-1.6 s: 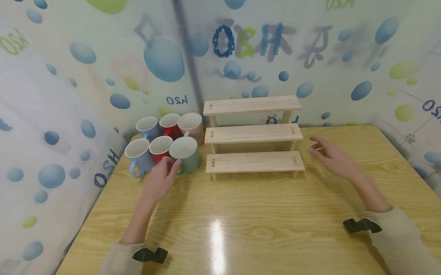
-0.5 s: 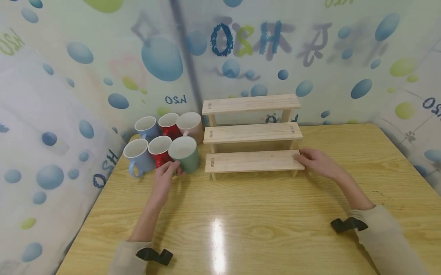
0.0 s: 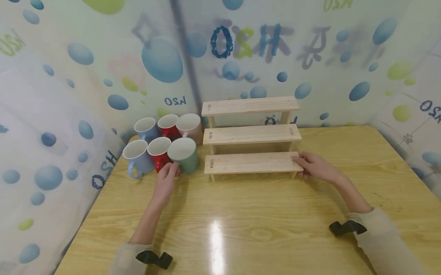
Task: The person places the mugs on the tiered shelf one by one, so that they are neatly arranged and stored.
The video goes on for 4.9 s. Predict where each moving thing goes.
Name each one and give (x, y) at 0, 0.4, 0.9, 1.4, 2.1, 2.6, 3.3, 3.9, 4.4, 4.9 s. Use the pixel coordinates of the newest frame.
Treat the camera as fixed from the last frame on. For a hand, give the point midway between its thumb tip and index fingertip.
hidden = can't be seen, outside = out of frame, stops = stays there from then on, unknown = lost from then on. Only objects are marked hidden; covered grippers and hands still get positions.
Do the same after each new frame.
green mug: (183, 155) (183, 156) (183, 157) (182, 152) (192, 145) (206, 135) (233, 122) (256, 106) (265, 97) (269, 95)
left hand: (173, 167) (169, 165) (167, 164) (164, 160) (171, 153) (186, 139) (210, 126) (233, 108) (243, 99) (248, 95)

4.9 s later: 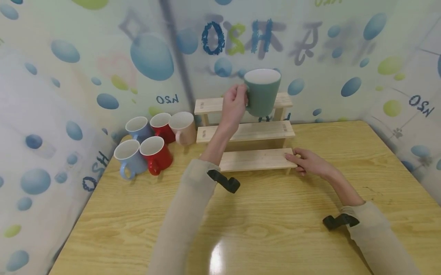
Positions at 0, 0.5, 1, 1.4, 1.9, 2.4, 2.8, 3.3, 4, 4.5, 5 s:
green mug: (262, 92) (264, 89) (266, 85) (269, 83) (272, 82) stops
left hand: (241, 92) (243, 90) (243, 80) (246, 76) (249, 74) (249, 74) (241, 75) (227, 82) (210, 95) (197, 109) (184, 124)

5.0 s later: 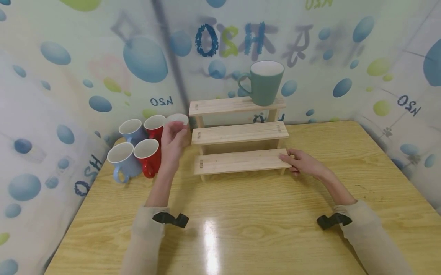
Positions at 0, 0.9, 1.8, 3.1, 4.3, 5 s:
pink mug: (179, 122) (179, 122) (178, 130) (180, 138) (172, 118) (191, 102)
left hand: (179, 126) (170, 136) (173, 140) (166, 143) (154, 130) (170, 109)

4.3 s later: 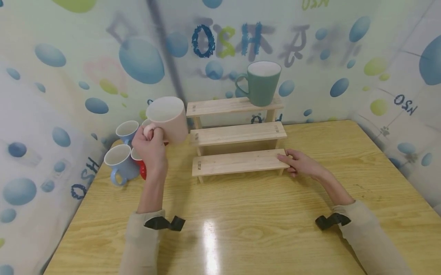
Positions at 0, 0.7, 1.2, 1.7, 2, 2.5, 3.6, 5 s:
pink mug: (168, 120) (187, 103) (202, 97) (207, 92) (209, 91) (212, 89) stops
left hand: (151, 132) (167, 111) (179, 101) (185, 94) (186, 91) (190, 87) (189, 87) (157, 124)

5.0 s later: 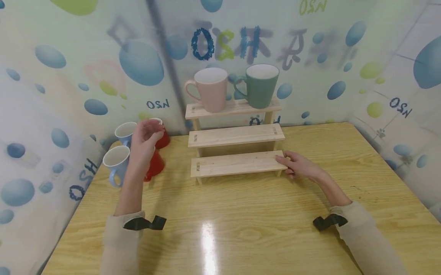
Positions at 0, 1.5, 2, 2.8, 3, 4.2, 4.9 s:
red mug: (154, 164) (154, 164) (154, 164) (147, 161) (146, 162) (148, 160) (167, 150)
left hand: (156, 125) (134, 165) (138, 169) (142, 172) (137, 173) (133, 170) (153, 157)

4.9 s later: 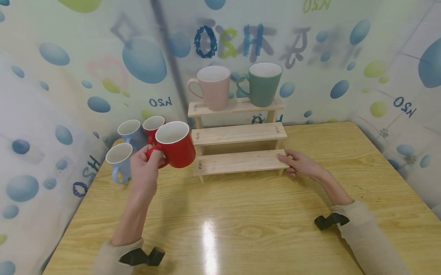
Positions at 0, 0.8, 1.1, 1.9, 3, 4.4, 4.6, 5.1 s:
red mug: (176, 144) (211, 135) (222, 130) (242, 126) (260, 120) (265, 119) stops
left hand: (156, 155) (192, 140) (202, 135) (222, 129) (238, 120) (244, 117) (240, 117) (221, 121)

